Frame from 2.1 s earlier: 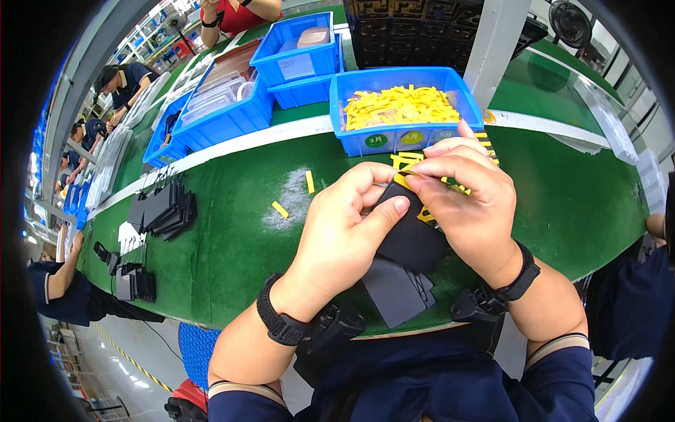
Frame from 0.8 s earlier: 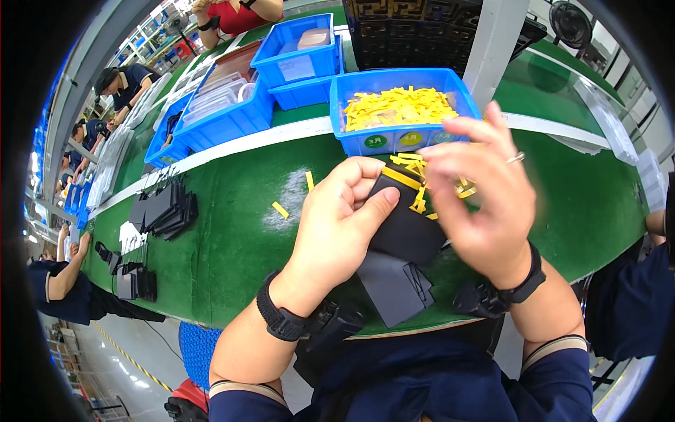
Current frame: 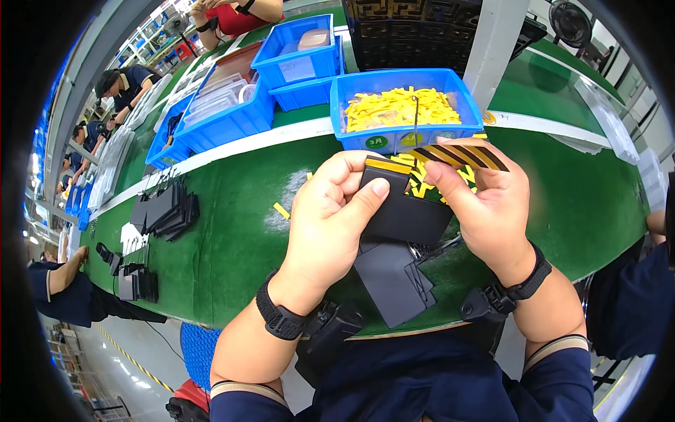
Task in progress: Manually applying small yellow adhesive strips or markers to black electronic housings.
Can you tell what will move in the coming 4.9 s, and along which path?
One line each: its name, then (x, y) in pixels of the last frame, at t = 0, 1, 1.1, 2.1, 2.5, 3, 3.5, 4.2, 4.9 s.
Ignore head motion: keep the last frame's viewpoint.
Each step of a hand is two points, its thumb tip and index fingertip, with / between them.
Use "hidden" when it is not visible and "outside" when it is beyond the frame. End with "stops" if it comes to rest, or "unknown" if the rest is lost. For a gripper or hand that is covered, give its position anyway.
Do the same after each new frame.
black flat housing with cable: (405, 212) (408, 253) (410, 255) (412, 262) (379, 208) (269, 192) stops
black flat housing with cable: (389, 283) (389, 283) (389, 283) (389, 283) (389, 283) (389, 283) (389, 283) (397, 268) (409, 231)
yellow and black striped adhesive sheet: (462, 156) (440, 118) (438, 116) (418, 135) (444, 128) (415, 157) (429, 153) (445, 149) (438, 169)
left hand: (385, 182)/(389, 160) (407, 190)/(410, 196) (409, 192)/(412, 200) (413, 195)/(414, 207) (364, 180)/(363, 163) (370, 178)/(366, 152) (382, 180)/(376, 172) (399, 256)/(401, 192) (398, 201)/(396, 186)
right hand: (435, 166)/(433, 146) (443, 156)/(437, 111) (442, 157)/(432, 115) (424, 161)/(417, 157) (452, 135)/(440, 122) (412, 171)/(408, 161) (422, 162)/(415, 144) (431, 158)/(431, 135) (426, 180)/(422, 162)

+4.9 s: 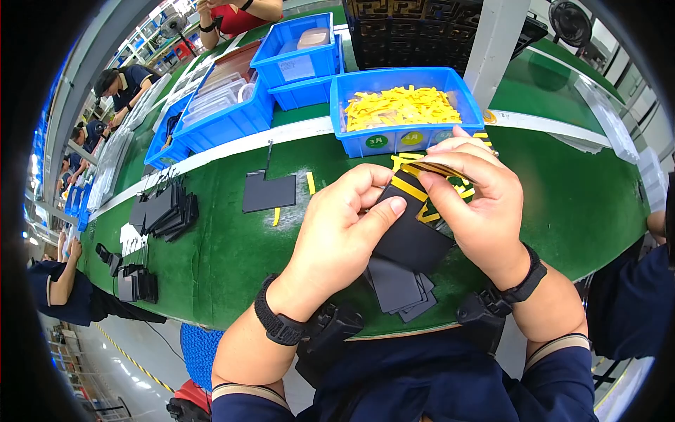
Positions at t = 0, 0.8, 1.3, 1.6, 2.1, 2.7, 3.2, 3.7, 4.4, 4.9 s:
black flat housing with cable: (409, 232) (410, 225) (408, 224) (408, 217) (410, 219) (406, 219) (396, 238) (413, 267) (412, 267) (389, 226)
yellow and black striped adhesive sheet: (439, 170) (442, 191) (444, 205) (440, 163) (441, 160) (424, 170) (465, 132) (449, 126) (429, 133) (462, 115)
left hand: (399, 202)/(396, 187) (393, 198)/(391, 177) (398, 203)/(398, 164) (389, 187)/(392, 161) (390, 187)/(395, 162) (393, 192)/(391, 166) (384, 192)/(386, 184) (421, 197)/(417, 230) (419, 193)/(418, 227) (383, 191)/(381, 177)
right hand: (426, 181)/(423, 163) (443, 168)/(446, 158) (425, 191)/(424, 185) (427, 178)/(430, 161) (432, 176)/(434, 151) (427, 177)/(433, 168) (448, 146)/(444, 140) (436, 172)/(420, 154) (423, 169)/(413, 165) (450, 142)/(439, 137)

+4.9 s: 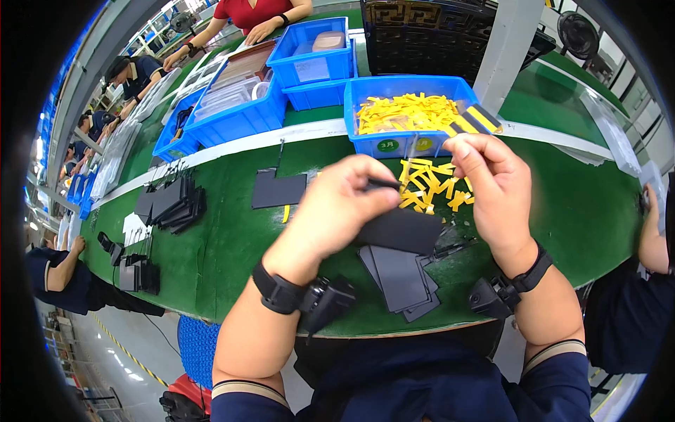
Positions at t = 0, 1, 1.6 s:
black flat housing with cable: (399, 227) (279, 190) (279, 190)
black flat housing with cable: (400, 279) (400, 279) (403, 249)
yellow and black striped adhesive sheet: (471, 123) (441, 154) (441, 168)
left hand: (393, 193)/(391, 180) (379, 193)/(377, 178) (410, 225)/(408, 200)
right hand: (459, 148)/(449, 143) (440, 164)/(443, 150) (440, 174)/(437, 158)

